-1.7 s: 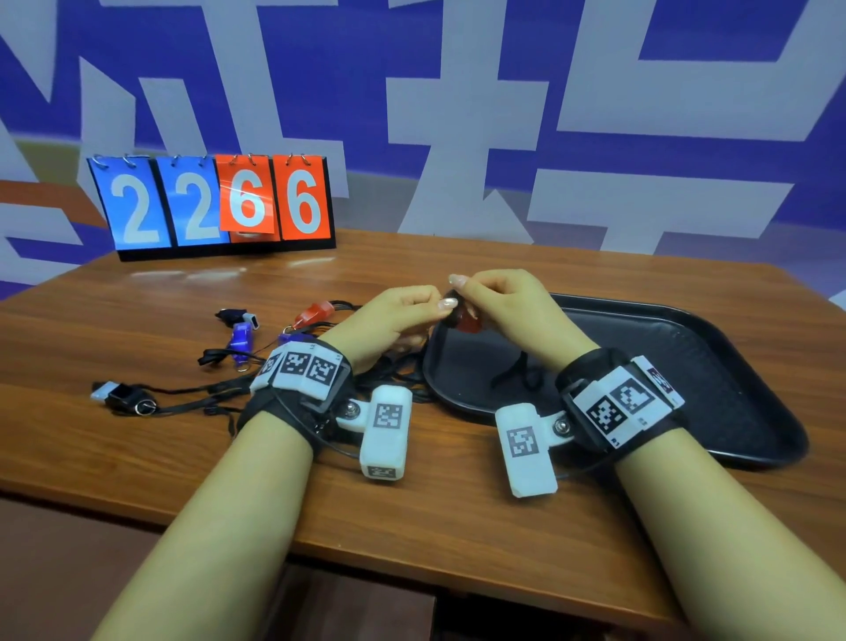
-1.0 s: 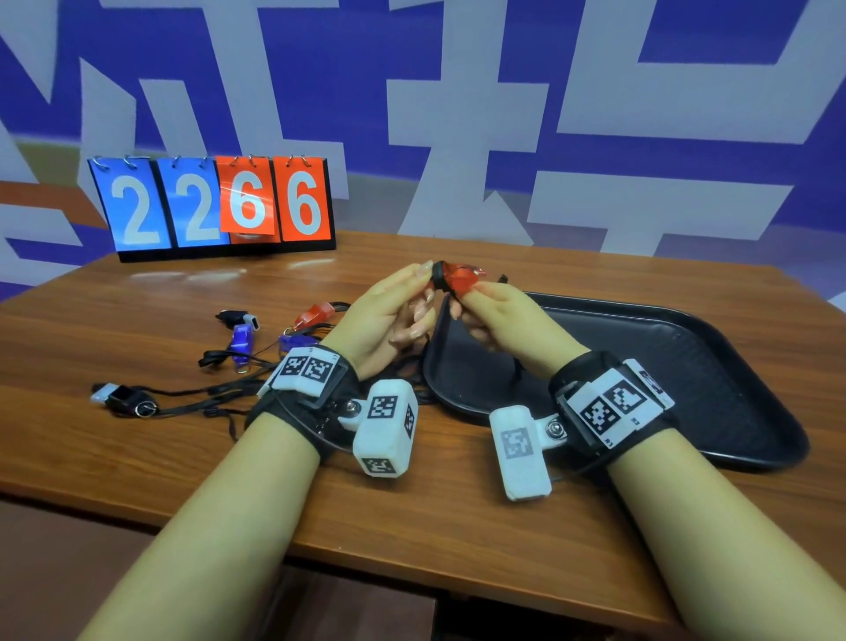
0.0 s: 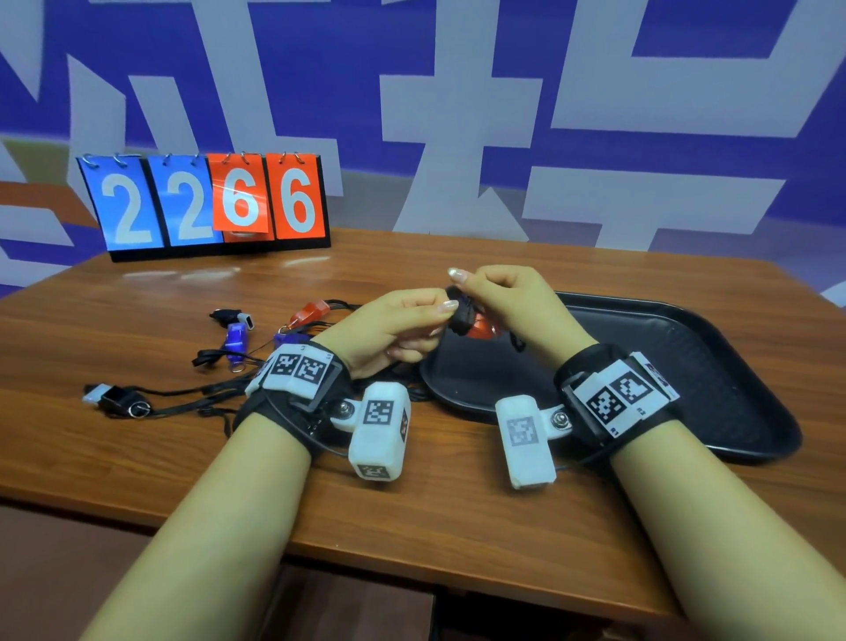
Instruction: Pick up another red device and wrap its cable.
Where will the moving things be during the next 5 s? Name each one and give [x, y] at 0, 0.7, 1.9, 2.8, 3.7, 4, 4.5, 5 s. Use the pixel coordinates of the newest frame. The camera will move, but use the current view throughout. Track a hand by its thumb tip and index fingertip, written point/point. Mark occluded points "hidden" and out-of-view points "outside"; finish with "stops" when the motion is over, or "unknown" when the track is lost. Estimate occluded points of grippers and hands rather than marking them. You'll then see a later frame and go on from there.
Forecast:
red whistle with black cord: [469, 319] [466, 287] [465, 312] [470, 312] [448, 280] [461, 287] [451, 287] [454, 281]
left hand: [451, 309]/[430, 325] [439, 276]/[430, 299] [453, 302]/[450, 322] [458, 306]/[473, 308] [434, 274]/[455, 278] [444, 283]/[463, 280] [437, 286]/[446, 286] [441, 282]/[459, 279]
right hand: [454, 271]/[482, 310] [456, 284]/[453, 310] [452, 273]/[473, 315] [456, 269]/[456, 297] [465, 283]/[461, 276] [478, 268]/[467, 260] [485, 263]/[487, 246] [488, 277]/[493, 264]

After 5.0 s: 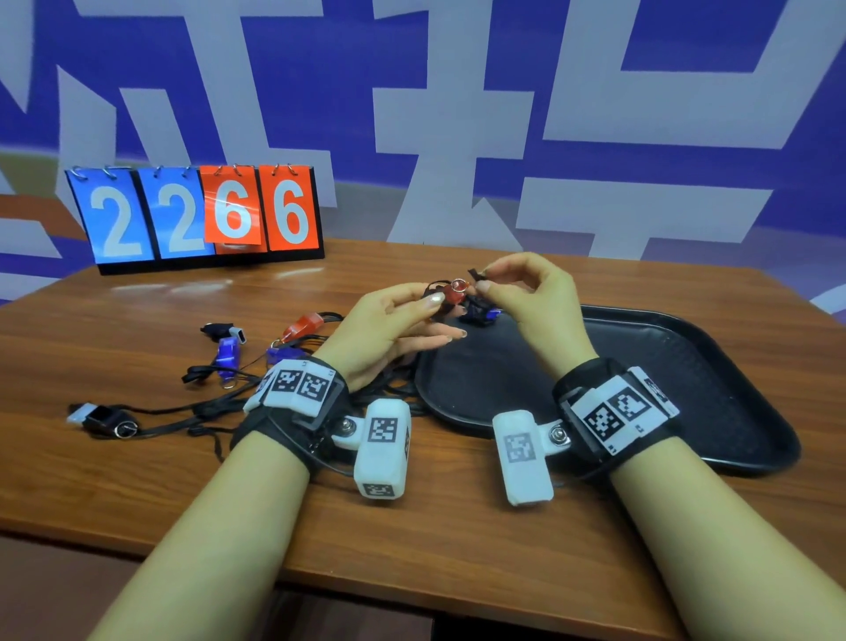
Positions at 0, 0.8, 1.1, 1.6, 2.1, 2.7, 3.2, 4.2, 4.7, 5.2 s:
red whistle with black cord: [449, 293] [432, 289] [444, 300] [438, 300] [440, 308] [438, 319] [449, 327] [442, 321] [434, 315] [435, 317]
left hand: [437, 294]/[455, 291] [427, 295]/[431, 283] [442, 311]/[444, 299] [431, 301]/[442, 296] [436, 316]/[441, 305] [437, 321]/[441, 320] [442, 308]/[437, 340] [437, 321]/[445, 318] [428, 302]/[437, 308] [427, 313]/[434, 306]
right hand: [484, 289]/[488, 276] [460, 295]/[457, 276] [462, 291]/[455, 278] [451, 314]/[449, 303] [455, 308]/[452, 286] [452, 317]/[444, 304] [456, 326]/[455, 325] [451, 309]/[444, 308] [455, 289]/[452, 289] [446, 319]/[447, 289]

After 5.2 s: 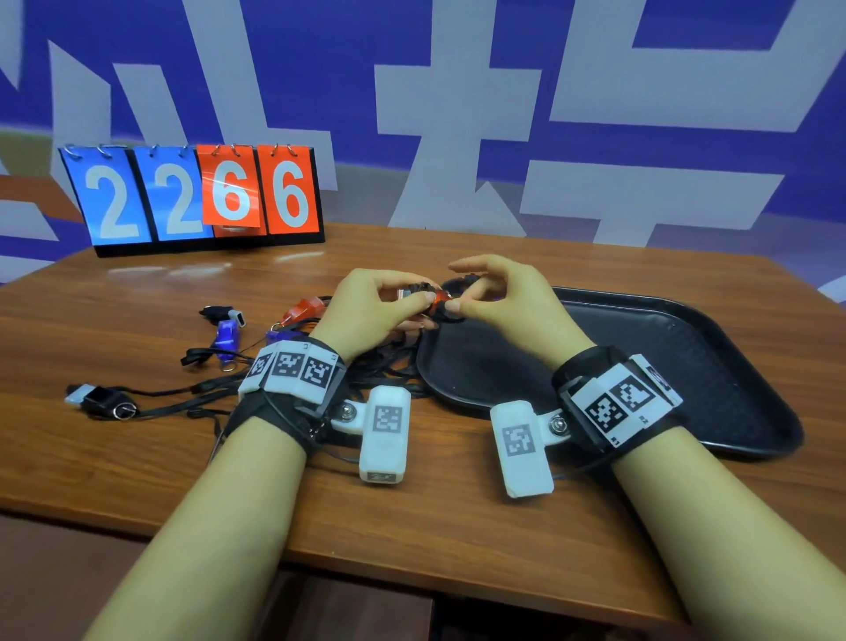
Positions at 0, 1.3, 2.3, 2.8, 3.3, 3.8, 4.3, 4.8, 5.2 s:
red whistle with black cord: [438, 301] [437, 306] [443, 301] [445, 303] [465, 319] [471, 296] [448, 280] [465, 279] [493, 250]
left hand: [430, 297]/[436, 289] [436, 306]/[443, 298] [449, 304]/[448, 292] [440, 303]/[436, 297] [458, 321]/[468, 314] [464, 319]/[463, 298] [448, 301]/[430, 282] [456, 284]/[449, 267] [474, 247]/[471, 237]
right hand: [449, 303]/[450, 272] [451, 305]/[452, 304] [460, 298]/[457, 286] [453, 287]/[453, 285] [441, 281]/[441, 288] [465, 271]/[462, 279] [469, 279]/[458, 275] [474, 281]/[469, 288] [503, 252]/[502, 246]

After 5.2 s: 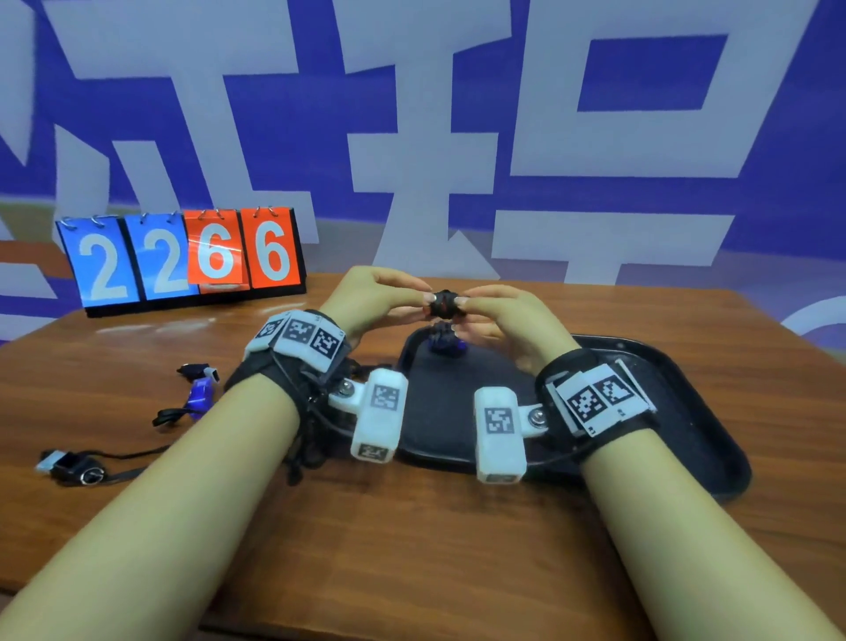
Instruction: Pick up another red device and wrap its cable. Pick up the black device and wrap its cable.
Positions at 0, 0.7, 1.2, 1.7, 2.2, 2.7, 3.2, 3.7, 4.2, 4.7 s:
red whistle with black cord: [446, 305] [442, 350] stops
black whistle with black cord: hidden hidden hidden hidden [308, 399] [308, 399] [298, 394] [357, 296] [374, 280] [356, 275]
left hand: [430, 301]/[429, 292] [403, 355]/[432, 343] [402, 370]/[432, 341] [361, 343]/[390, 321] [271, 361]/[297, 344] [237, 371]/[262, 360] [258, 360]/[280, 347] [359, 289]/[366, 293] [361, 277]/[358, 265] [334, 258]/[347, 271]
right hand: [458, 305]/[460, 298] [446, 348]/[457, 354] [449, 353]/[460, 357] [436, 329]/[457, 342] [331, 368]/[326, 372] [287, 391]/[302, 394] [303, 404]/[313, 392] [362, 308]/[363, 300] [414, 314]/[409, 316] [433, 250]/[431, 234]

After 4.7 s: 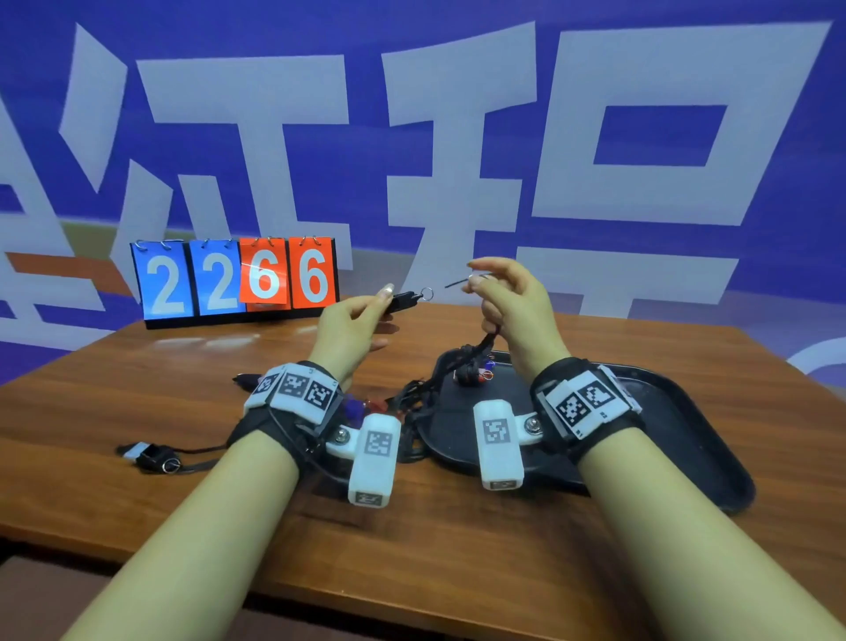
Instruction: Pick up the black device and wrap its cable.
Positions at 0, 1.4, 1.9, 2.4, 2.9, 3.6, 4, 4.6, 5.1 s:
black whistle with black cord: [403, 301] [368, 298] [446, 312] [436, 334] [449, 333] [458, 334] [462, 340] stops
left hand: [387, 287]/[396, 298] [351, 276]/[362, 300] [434, 291]/[444, 316] [425, 321]/[431, 336] [431, 329]/[450, 335] [445, 350]/[448, 347] [444, 346]/[456, 350] [438, 335]/[448, 359] [433, 335]/[420, 365]
right hand: [473, 283]/[470, 269] [453, 288]/[426, 252] [465, 343]/[446, 343] [472, 330]/[470, 340] [488, 318]/[483, 316] [459, 348]/[461, 348] [458, 354]/[449, 352] [454, 350]/[446, 356] [455, 359]/[450, 360]

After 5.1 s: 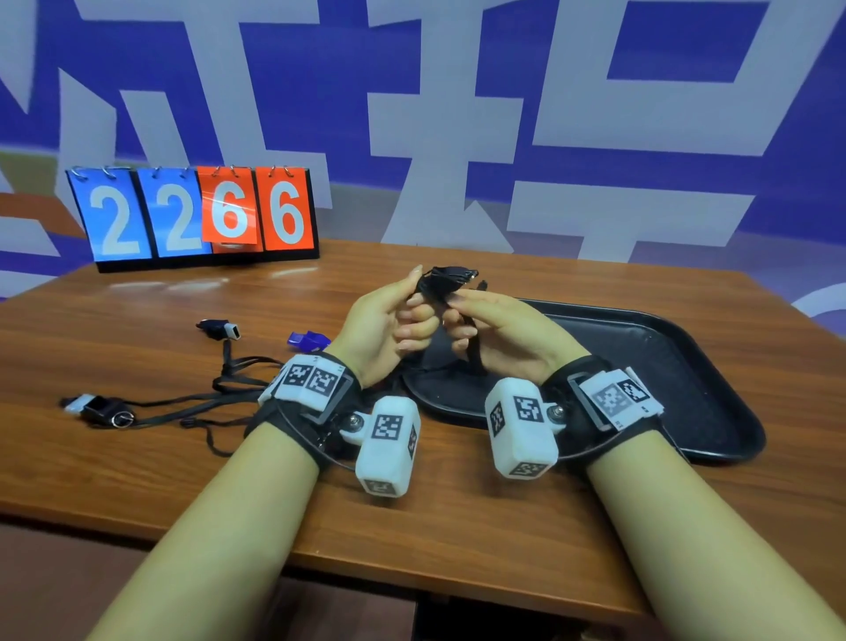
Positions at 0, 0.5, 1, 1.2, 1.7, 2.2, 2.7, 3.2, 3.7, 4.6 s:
black whistle with black cord: [447, 280] [459, 315] [443, 314] [436, 283] [445, 280] [456, 323] [436, 296] [439, 296] [443, 280] [451, 310]
left hand: [420, 271]/[405, 306] [443, 298]/[423, 323] [422, 291]/[421, 313] [422, 273]/[425, 301] [420, 269]/[416, 304] [446, 302]/[413, 327] [429, 282]/[413, 316] [431, 281]/[425, 318] [417, 267]/[408, 302] [436, 290]/[412, 322]
right hand: [445, 299]/[439, 300] [461, 280]/[456, 281] [441, 297]/[429, 290] [441, 287]/[421, 293] [441, 303]/[432, 310] [449, 296]/[456, 317] [451, 292]/[435, 303] [438, 300]/[428, 322] [441, 300]/[460, 336] [463, 279]/[459, 308]

